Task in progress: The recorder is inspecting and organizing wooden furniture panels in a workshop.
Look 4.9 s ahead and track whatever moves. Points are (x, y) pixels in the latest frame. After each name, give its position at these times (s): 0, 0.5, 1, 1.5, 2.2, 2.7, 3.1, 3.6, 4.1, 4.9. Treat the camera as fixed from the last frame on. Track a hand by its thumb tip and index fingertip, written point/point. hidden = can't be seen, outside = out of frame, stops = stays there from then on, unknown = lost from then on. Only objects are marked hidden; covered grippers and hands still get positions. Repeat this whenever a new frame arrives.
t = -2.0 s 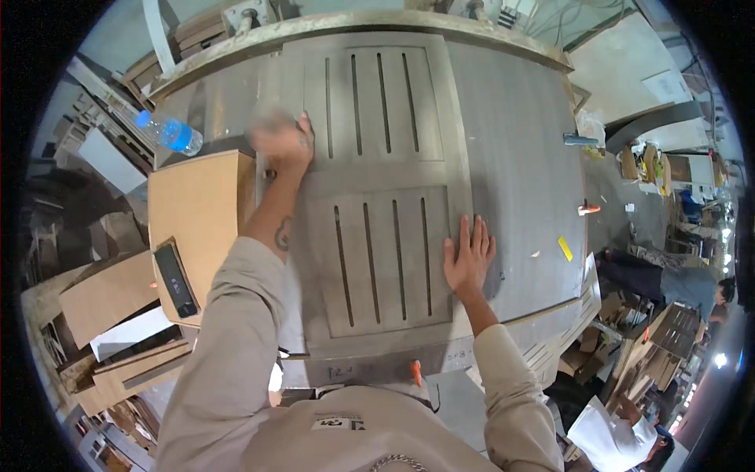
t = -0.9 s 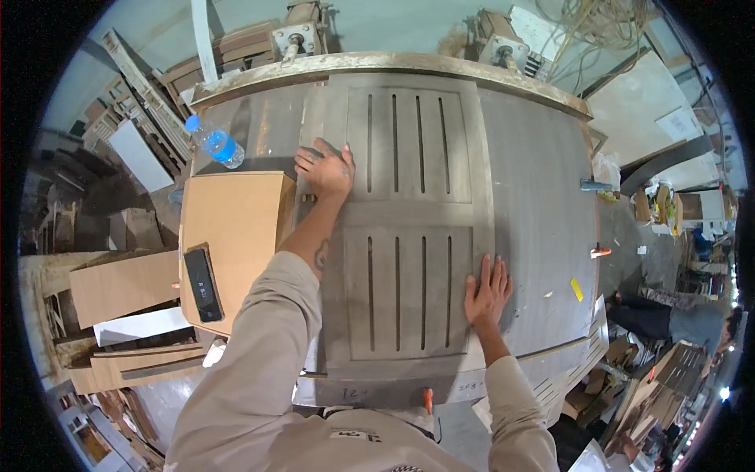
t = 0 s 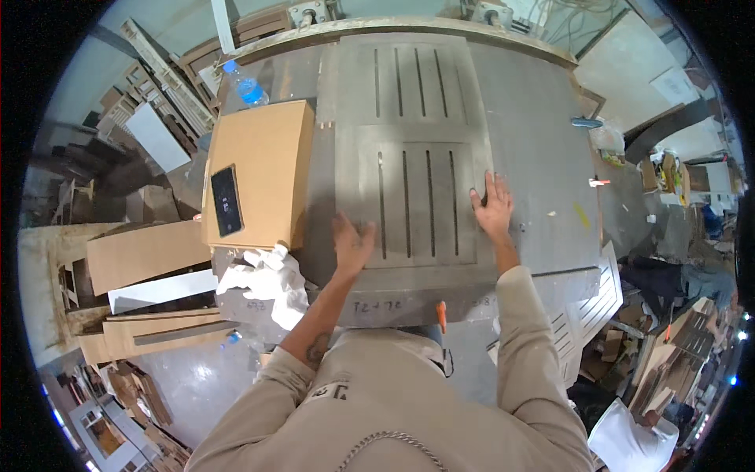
slotted wooden door panel: (409, 135) (449, 150) (356, 280) (447, 199) (472, 267) outside outside outside outside outside
left hand: (367, 218)/(338, 209) (339, 198)/(336, 207) (346, 281)/(329, 271) (389, 218)/(387, 219) (370, 221)/(373, 228) (436, 335)/(432, 332) (407, 452)/(392, 438) (366, 467)/(370, 451) (368, 459)/(365, 446) outside
right hand: (476, 197)/(491, 177) (519, 237)/(523, 220) (413, 311)/(415, 296) (490, 360)/(515, 341) (460, 424)/(480, 400) outside/(367, 471) (294, 461)/(289, 453) (266, 444)/(263, 437) (279, 433)/(272, 432) (359, 445)/(363, 456)

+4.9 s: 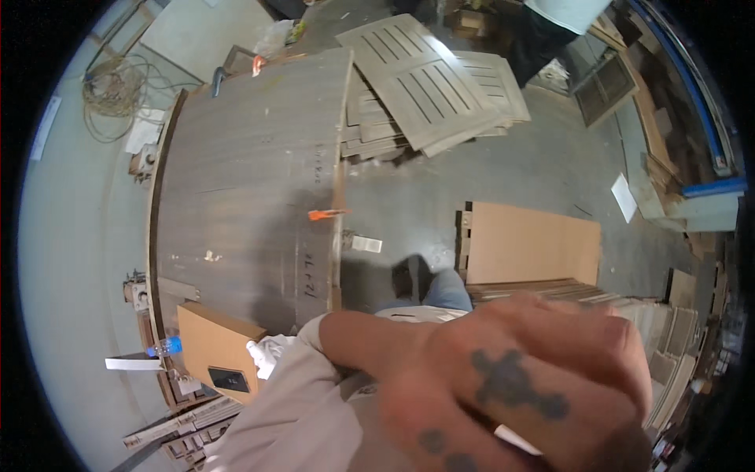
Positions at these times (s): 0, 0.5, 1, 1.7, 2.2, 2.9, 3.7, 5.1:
slotted wooden door panel: (413, 71) (413, 71) (408, 73) (414, 45) (257, 134) (194, 238) (149, 257) (194, 241)
left hand: (555, 471)/(576, 449) outside (406, 108)/(395, 119) (428, 64)/(424, 82) (306, 217)/(335, 224) (248, 283)/(261, 291) (224, 159)/(238, 166) (237, 269)/(228, 284)
right hand: (533, 317)/(552, 315) (501, 163)/(508, 161) (467, 84)/(468, 84) (465, 66)/(464, 80) (338, 83)/(354, 90) (230, 171)/(237, 168) (172, 133)/(174, 140) (235, 171)/(228, 157)

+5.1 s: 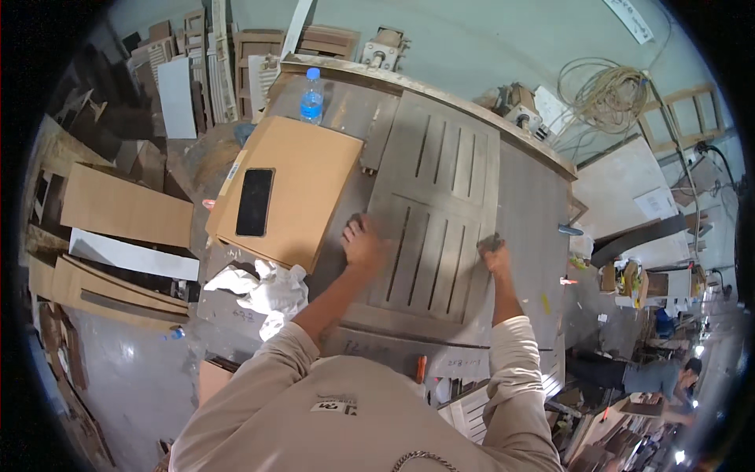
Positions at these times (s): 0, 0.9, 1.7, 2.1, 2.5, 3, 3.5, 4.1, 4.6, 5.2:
slotted wooden door panel: (436, 201) (438, 203) (435, 208) (436, 208) (436, 207) (438, 208) (438, 208) (434, 207) (441, 211) (472, 209)
left hand: (387, 243)/(372, 223) (395, 201)/(375, 170) (395, 165)/(371, 148) (394, 166)/(371, 149) (396, 164)/(374, 148) (395, 166)/(373, 149) (397, 164)/(376, 147) (396, 165)/(375, 145) (361, 290)/(345, 279) (376, 265)/(364, 278)
right hand: (484, 246)/(499, 238) (488, 215)/(504, 215) (481, 198)/(494, 190) (477, 202)/(491, 193) (482, 203)/(491, 192) (483, 203)/(492, 192) (484, 202)/(493, 191) (485, 202)/(492, 192) (472, 333)/(481, 317) (486, 335)/(491, 323)

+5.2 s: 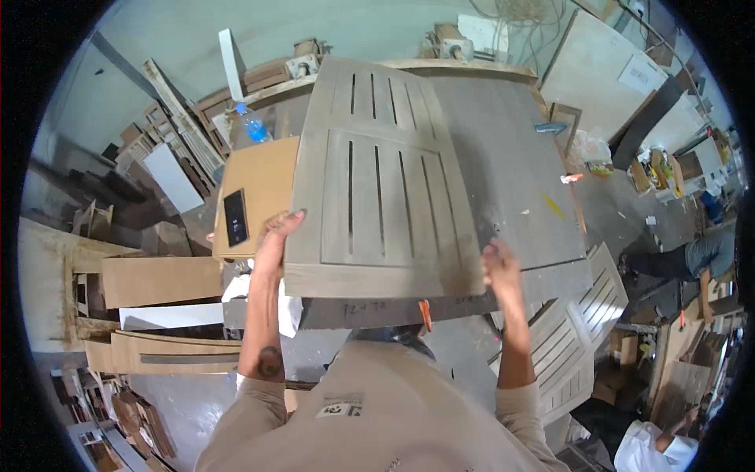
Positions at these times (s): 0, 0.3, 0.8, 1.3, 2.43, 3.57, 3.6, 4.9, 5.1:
slotted wooden door panel: (380, 135) (360, 187) (392, 171) (442, 187) outside outside outside hidden hidden
slotted wooden door panel: (574, 336) (574, 336) (574, 336) (574, 336) (574, 336) (574, 336) (574, 336) (579, 326) (592, 332)
left hand: (304, 213)/(301, 228) (312, 234)/(297, 249) (372, 211)/(382, 225) (395, 249)/(391, 265) outside/(373, 471) (336, 461)/(354, 450) (337, 460)/(353, 449) (513, 330)/(500, 331) (538, 342)/(523, 337)
right hand: (482, 257)/(490, 245) (394, 304)/(399, 294) (416, 235)/(430, 213) (449, 275)/(472, 263) outside/(272, 470) (265, 440)/(261, 434) (266, 440)/(263, 434) (538, 391)/(540, 395) (554, 394)/(544, 400)

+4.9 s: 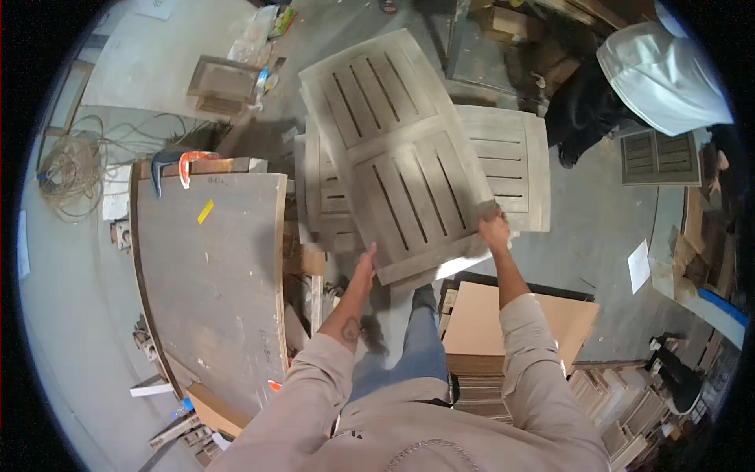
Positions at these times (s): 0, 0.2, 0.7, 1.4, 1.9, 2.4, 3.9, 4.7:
slotted wooden door panel: (395, 142) (398, 133) (316, 176) (184, 339) (190, 342) (190, 340) (198, 336) (187, 346)
left hand: (373, 243)/(377, 249) (373, 241)/(373, 246) (301, 320)/(306, 319) (240, 387)/(261, 389) (232, 373)/(223, 375) (226, 372)/(219, 376) (187, 351)/(187, 363) (187, 351)/(187, 362)
right hand: (482, 217)/(497, 207) (497, 198)/(505, 207) (459, 224)/(453, 239) (210, 286)/(229, 274) (217, 309)/(205, 292) (198, 303)/(188, 284) (174, 293)/(167, 281) unknown

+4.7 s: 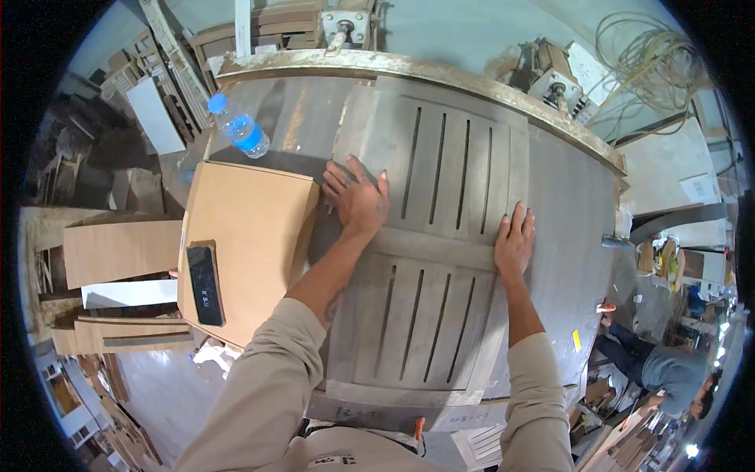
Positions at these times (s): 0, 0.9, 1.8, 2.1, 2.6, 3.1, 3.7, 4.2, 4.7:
slotted wooden door panel: (436, 248) (434, 244) (380, 380) outside (511, 377) outside outside outside outside
left hand: (380, 176)/(346, 158) (372, 274)/(342, 248) outside outside (402, 353)/(401, 363) (447, 426)/(456, 415) outside outside outside/(307, 468)

